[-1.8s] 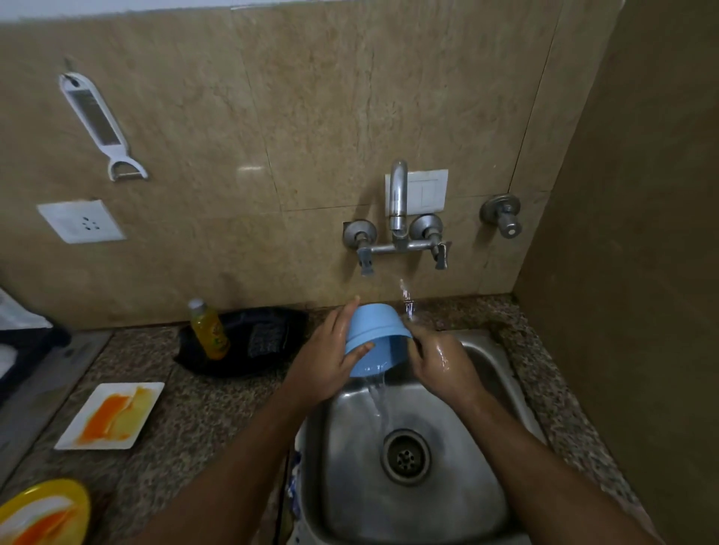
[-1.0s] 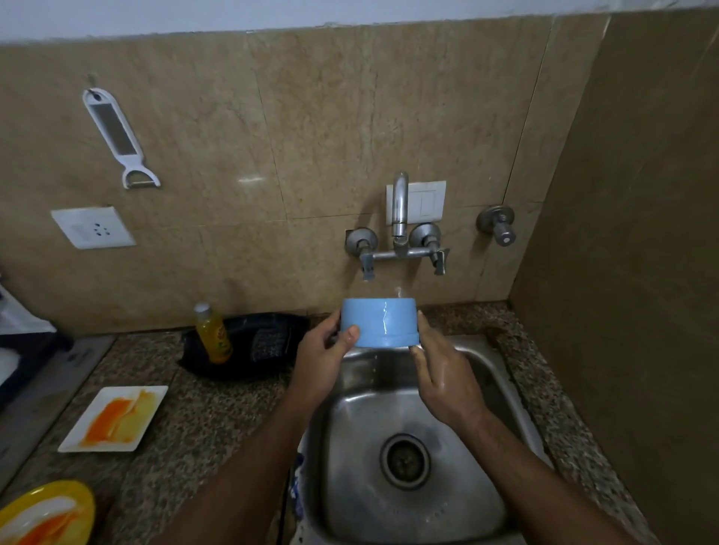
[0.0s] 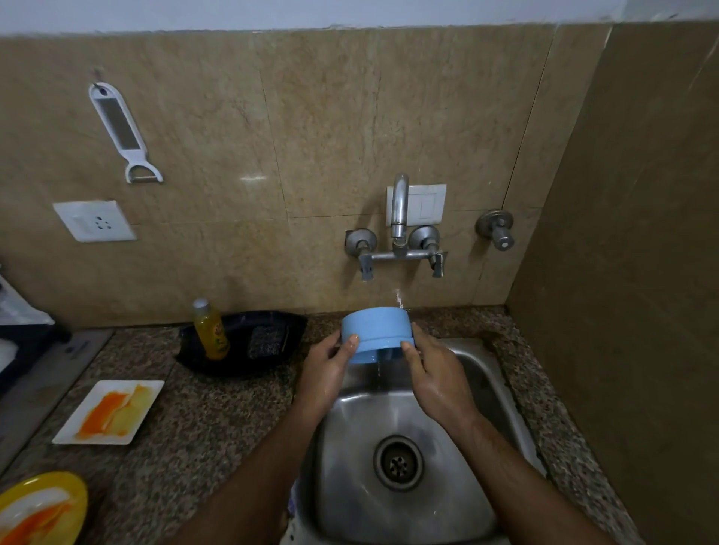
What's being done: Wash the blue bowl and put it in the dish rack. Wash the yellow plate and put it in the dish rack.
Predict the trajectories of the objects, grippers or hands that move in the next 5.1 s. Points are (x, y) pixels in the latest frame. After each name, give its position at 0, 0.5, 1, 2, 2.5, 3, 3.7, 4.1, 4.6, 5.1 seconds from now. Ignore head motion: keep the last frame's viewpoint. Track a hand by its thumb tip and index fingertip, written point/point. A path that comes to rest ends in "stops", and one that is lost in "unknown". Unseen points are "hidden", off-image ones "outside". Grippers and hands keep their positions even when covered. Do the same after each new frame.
light blue plastic bowl: (376, 334) (375, 343) (372, 362) outside outside outside outside outside outside hidden
yellow-rimmed cartoon plate: (37, 516) (37, 516) (37, 516) (37, 516) (37, 516) (37, 516) (37, 516) outside (134, 481) (346, 374)
left hand: (359, 334)/(361, 332) (359, 335)/(355, 331) (365, 371)/(348, 337) outside outside outside outside outside (56, 492)/(61, 481) (305, 364)/(305, 354)
right hand: (405, 340)/(402, 322) (402, 345)/(398, 333) (381, 351)/(397, 335) outside outside outside outside (62, 491)/(76, 485) (156, 455)/(158, 452) (419, 301)/(434, 290)

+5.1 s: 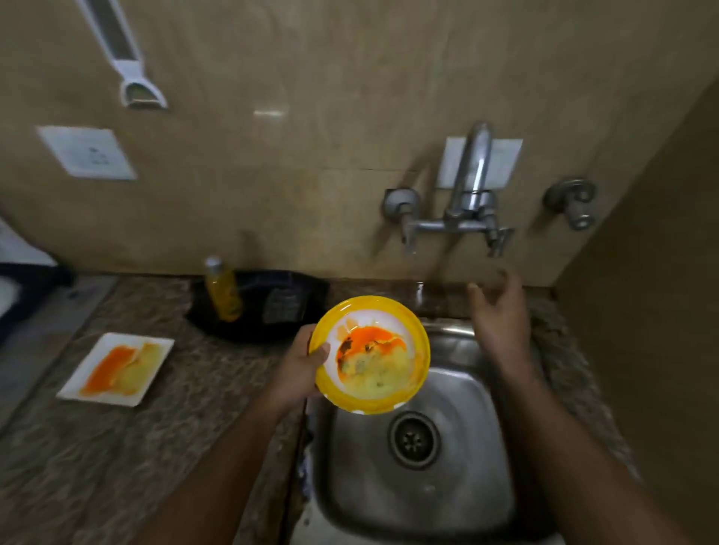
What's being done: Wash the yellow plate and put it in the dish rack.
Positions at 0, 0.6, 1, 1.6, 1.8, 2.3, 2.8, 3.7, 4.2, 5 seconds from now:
yellow-rimmed cartoon plate: (370, 355) (414, 359) (421, 359) (430, 352) (434, 356) (415, 351) (421, 345) (410, 356) (422, 366) (436, 365)
left hand: (328, 345)/(328, 333) (382, 317)/(388, 306) (393, 317)/(396, 306) (404, 309)/(412, 303) (408, 311)/(416, 304) (408, 301)/(413, 293) (418, 292)/(421, 291) (420, 303)/(419, 302) (406, 306)/(412, 322) (416, 314)/(421, 319)
right hand: (469, 287)/(486, 274) (505, 226)/(486, 244) (506, 263)/(497, 261) (403, 355)/(408, 324) (421, 352)/(422, 319) (455, 349)/(437, 335) (404, 341)/(414, 310) (410, 428)/(415, 373) (402, 360)/(400, 331) (411, 352)/(419, 327)

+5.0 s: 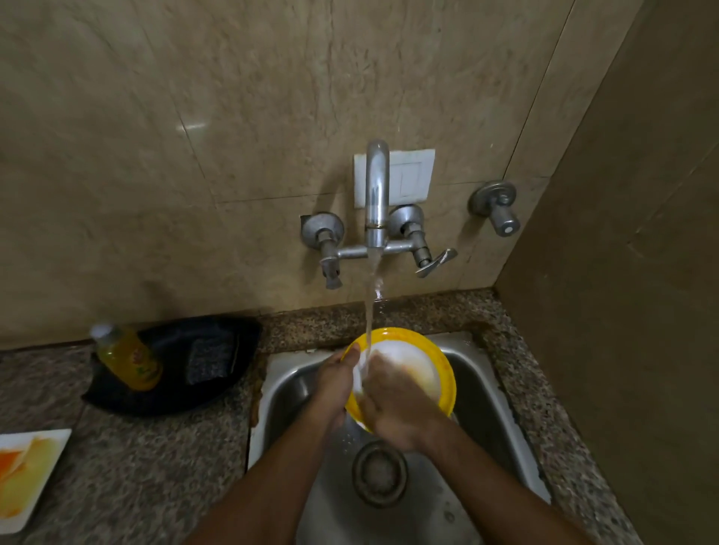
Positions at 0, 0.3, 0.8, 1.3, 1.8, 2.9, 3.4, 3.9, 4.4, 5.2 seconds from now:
yellow-rimmed cartoon plate: (399, 379) (398, 379) (396, 383) (398, 373) (393, 364) (370, 363) (362, 358) (365, 368) (364, 380) (380, 400)
left hand: (359, 346)/(366, 349) (356, 347)/(363, 351) (353, 349)/(364, 352) (356, 338)/(365, 340) (355, 326)/(363, 328) (340, 321)/(347, 329) (338, 338)/(337, 339) (338, 325)/(339, 356) (342, 330)/(340, 358) (347, 357)/(350, 371)
right hand: (355, 395)/(365, 359) (349, 397)/(359, 360) (353, 391)/(362, 360) (347, 392)/(358, 351) (356, 428)/(343, 366) (361, 448)/(341, 392) (354, 415)/(340, 399) (370, 433)/(357, 382) (380, 435)/(378, 396) (355, 412)/(355, 369)

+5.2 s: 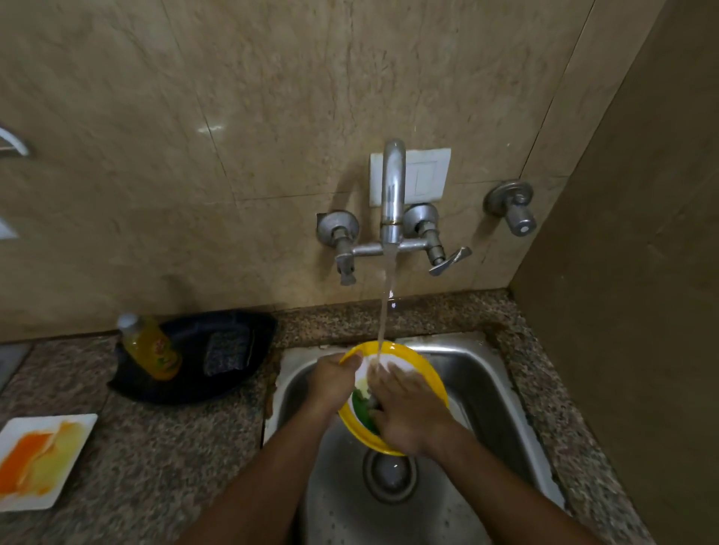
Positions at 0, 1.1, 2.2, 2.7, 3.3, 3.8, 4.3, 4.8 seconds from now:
yellow-rimmed cartoon plate: (392, 397) (352, 412) (349, 392) (356, 393) (381, 361) (421, 353) (372, 381) (414, 380)
left hand: (359, 353)/(363, 367) (322, 355)/(316, 393) (308, 358)/(304, 371) (336, 343)/(335, 367) (338, 328)/(346, 333) (386, 343)/(394, 359) (335, 370)/(334, 397) (381, 381)/(365, 408)
right hand: (367, 407)/(367, 365) (380, 353)/(374, 362) (393, 360)/(384, 367) (391, 358)/(383, 367) (407, 376)/(399, 364) (444, 374)/(435, 365) (400, 412)/(394, 414) (438, 404)/(426, 397)

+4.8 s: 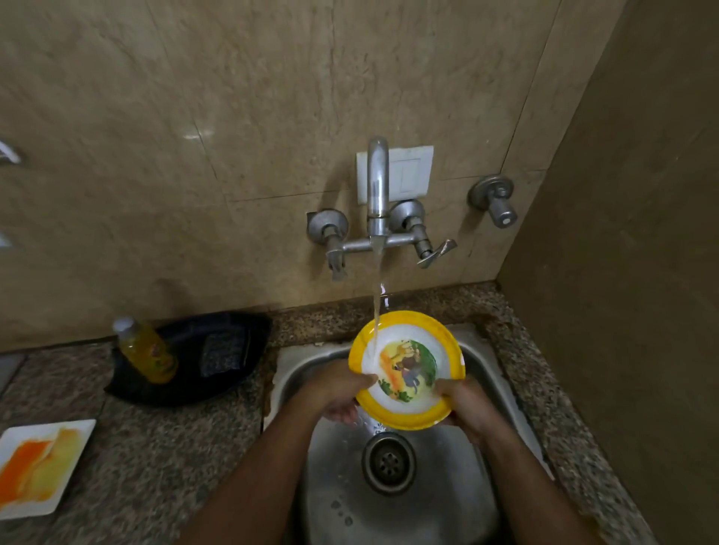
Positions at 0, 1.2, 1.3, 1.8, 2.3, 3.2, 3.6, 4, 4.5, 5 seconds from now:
yellow-rimmed cartoon plate: (407, 370) (363, 368) (370, 370) (363, 336) (355, 354) (365, 372) (374, 374) (356, 362) (347, 361) (353, 340)
left hand: (376, 373)/(361, 399) (353, 328)/(373, 339) (357, 324)/(379, 336) (328, 325)/(347, 333) (313, 350)/(320, 353) (319, 346)/(332, 351) (325, 336)/(342, 348) (300, 324)/(311, 336) (294, 333)/(318, 337) (314, 347)/(322, 342)
right hand: (431, 391)/(419, 385) (356, 344)/(358, 321) (367, 320)/(366, 322) (373, 353)/(372, 317) (391, 310)/(386, 313) (362, 374)/(361, 331) (400, 326)/(400, 317) (399, 338)/(387, 329) (384, 337)/(369, 315) (393, 326)/(380, 313)

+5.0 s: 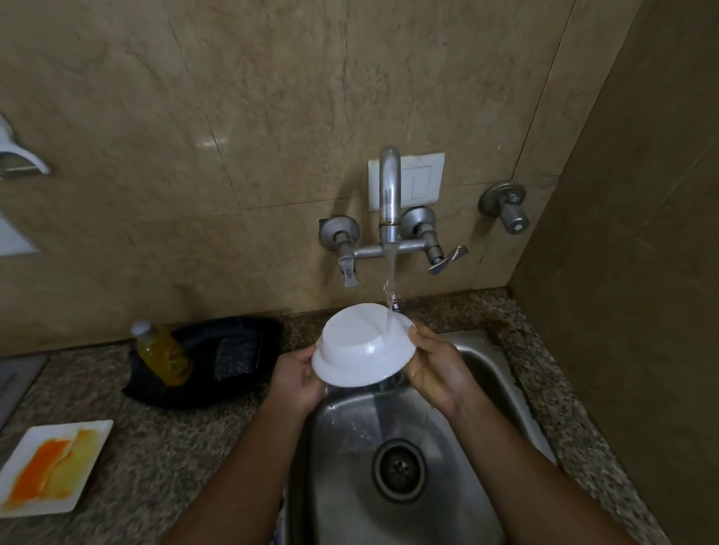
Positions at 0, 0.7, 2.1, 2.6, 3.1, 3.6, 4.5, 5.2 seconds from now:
yellow-rimmed cartoon plate: (364, 345) (406, 359) (375, 374) (388, 384) (361, 386) (420, 372) (379, 347) (375, 362)
left hand: (326, 352)/(334, 347) (374, 346)/(385, 336) (320, 352)/(344, 354) (344, 358)/(361, 371) (329, 356)/(330, 362) (385, 384)/(388, 380) (336, 347)/(332, 322) (325, 372)/(322, 340)
right hand: (404, 331)/(391, 319) (439, 356)/(426, 349) (428, 352)/(403, 353) (427, 388)/(418, 350) (408, 379)/(394, 367) (453, 338)/(443, 340) (434, 254)/(448, 256) (434, 359)/(430, 356)

